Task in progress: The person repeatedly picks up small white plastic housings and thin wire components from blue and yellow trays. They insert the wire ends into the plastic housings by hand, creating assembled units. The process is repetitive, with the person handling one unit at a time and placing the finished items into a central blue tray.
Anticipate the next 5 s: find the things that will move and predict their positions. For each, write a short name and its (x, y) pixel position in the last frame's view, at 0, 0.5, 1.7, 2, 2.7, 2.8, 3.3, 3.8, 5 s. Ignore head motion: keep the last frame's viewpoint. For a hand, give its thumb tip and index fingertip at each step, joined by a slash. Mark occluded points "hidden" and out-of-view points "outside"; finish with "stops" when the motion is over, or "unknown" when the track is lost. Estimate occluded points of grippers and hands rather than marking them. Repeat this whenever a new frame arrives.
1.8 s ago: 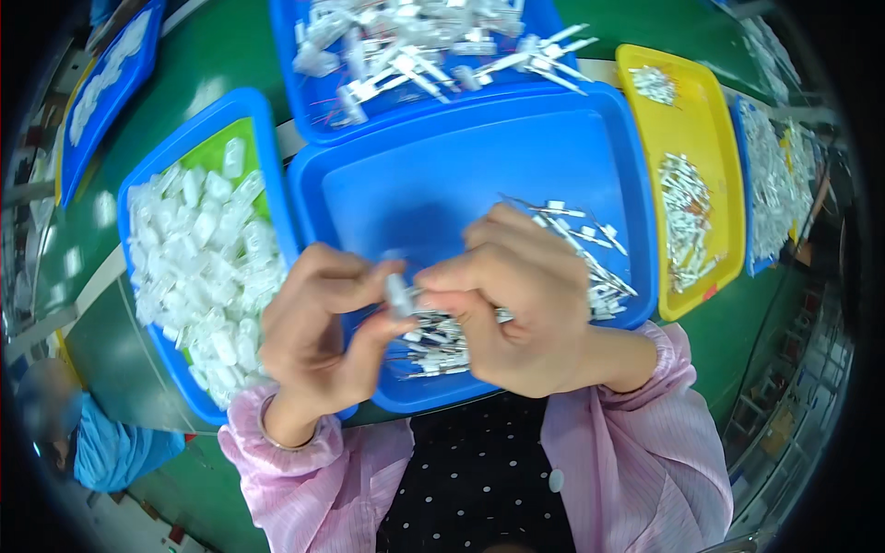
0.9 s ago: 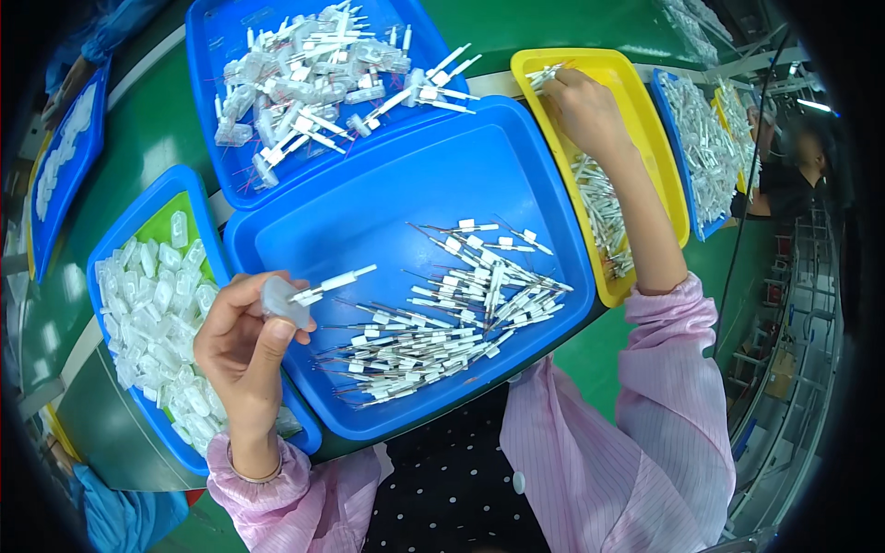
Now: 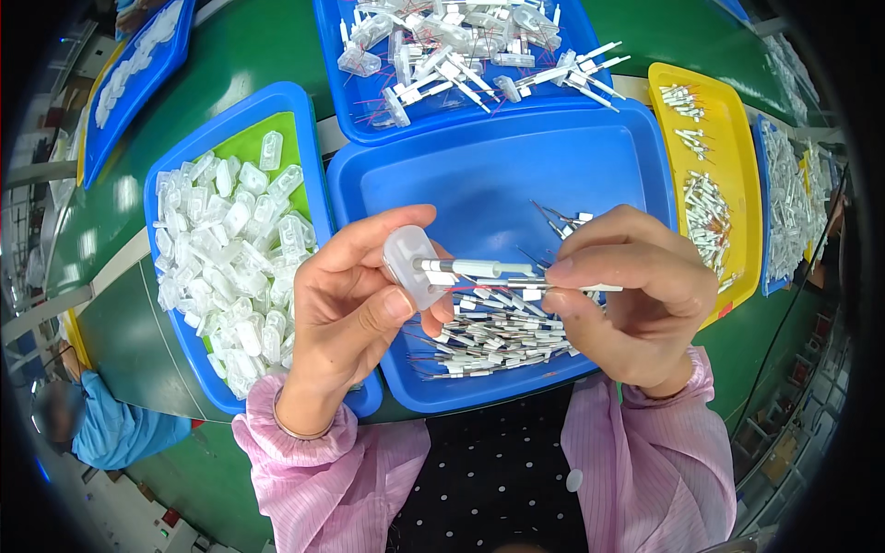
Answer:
translucent white plastic housing: (413, 265) (426, 280) (458, 125) hidden hidden hidden hidden hidden hidden
white wire component: (473, 268) (502, 285) (525, 87) hidden hidden hidden hidden hidden hidden
white wire component with red lead: (542, 285) (489, 333) (536, 104) hidden hidden hidden hidden hidden hidden
translucent white plastic housing: (271, 151) (271, 151) hidden hidden (375, 225) (379, 236) (387, 274) (405, 278) (393, 263)
white wire component: hidden hidden hidden hidden (498, 297) (499, 285) (504, 285) (496, 295) (452, 252)
left hand: (409, 297)/(419, 204) (430, 314)/(432, 219) (287, 170)/(276, 136) (288, 152)/(286, 123) (377, 248)/(364, 186) (367, 246)/(372, 179) (369, 290)/(384, 210) (400, 305)/(411, 237) (398, 287)/(376, 229)
right hand: (553, 303)/(558, 278) (514, 352)/(505, 341) (515, 123)/(518, 114) outside (527, 301)/(525, 291) (517, 286)/(523, 275) (535, 296)/(525, 265) (526, 311)/(513, 282) (719, 136)/(713, 124)

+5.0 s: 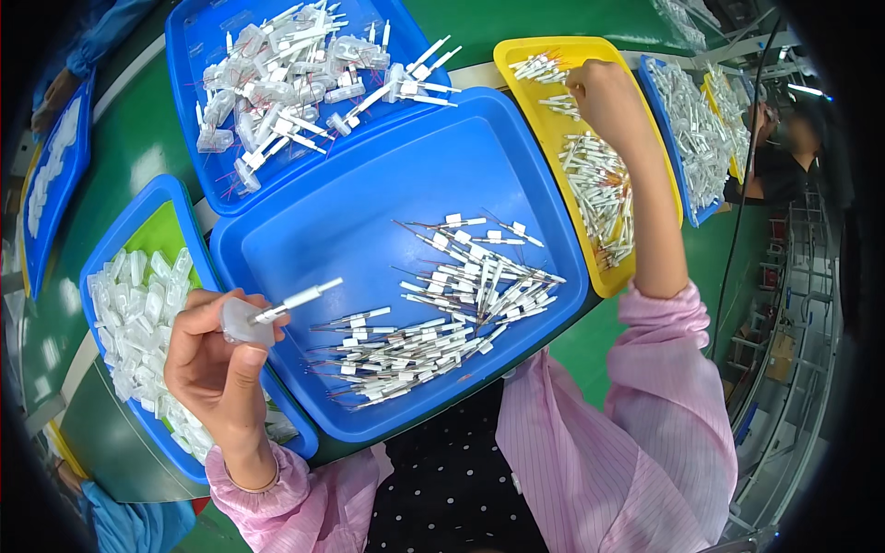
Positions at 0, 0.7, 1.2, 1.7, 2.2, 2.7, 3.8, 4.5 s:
translucent white plastic housing: (246, 324) (254, 303) (256, 316) (245, 329) (256, 352) (254, 336) (227, 341) (244, 331)
white wire component: (299, 299) (274, 302) (293, 301) (246, 368) (289, 410) (290, 377) (269, 356) (302, 314)
white wire component with red lead: hidden (376, 301) (347, 317) (345, 283) (332, 344) hidden (321, 328) (289, 330)
left hand: (258, 341)/(234, 297) (240, 325)/(246, 252) (241, 340)/(251, 264) (229, 360)/(231, 268) (263, 385)/(243, 318) (263, 366)/(234, 297) (228, 372)/(207, 282) (261, 367)/(233, 295)
right hand: (585, 88)/(576, 78) (403, 295)/(392, 278) (384, 327)/(355, 314) (362, 296)/(338, 289) (303, 365)/(294, 339) (288, 351)/(294, 339) (329, 343)/(334, 300) (303, 344)/(284, 318)

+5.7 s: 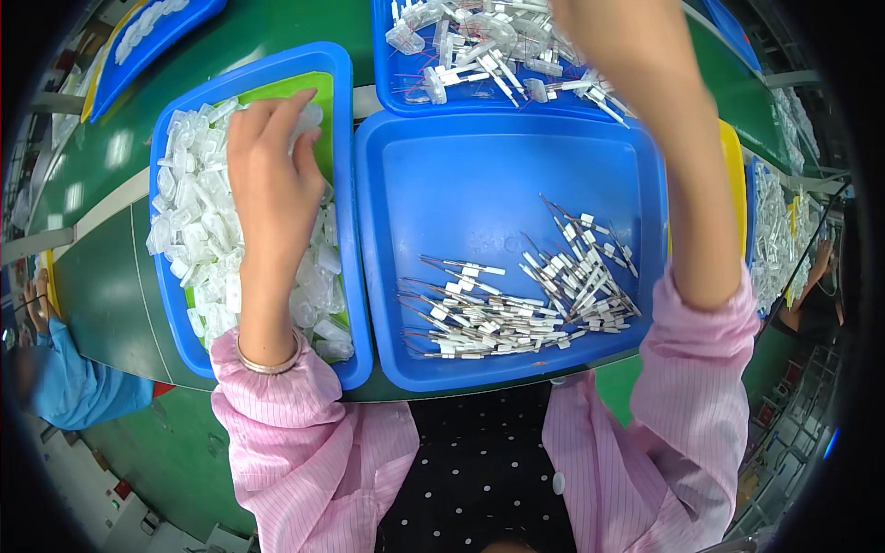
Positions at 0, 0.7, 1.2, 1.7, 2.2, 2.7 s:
translucent white plastic housing: (306, 122) (396, 200) (404, 214) (401, 214) (405, 215) (408, 216)
white wire component: hidden (544, 205) (524, 231) (520, 239) (520, 245) (517, 250)
left hand: (307, 133)/(309, 93) (378, 224)/(408, 143) (390, 243)/(413, 163) (380, 244)/(413, 165) (392, 244)/(419, 165) (399, 254)/(421, 172)
right hand: (547, 14)/(563, 13) (559, 224)/(572, 196) (544, 243)/(550, 220) (542, 251)/(548, 230) (542, 256)/(546, 234) (543, 268)/(546, 242)

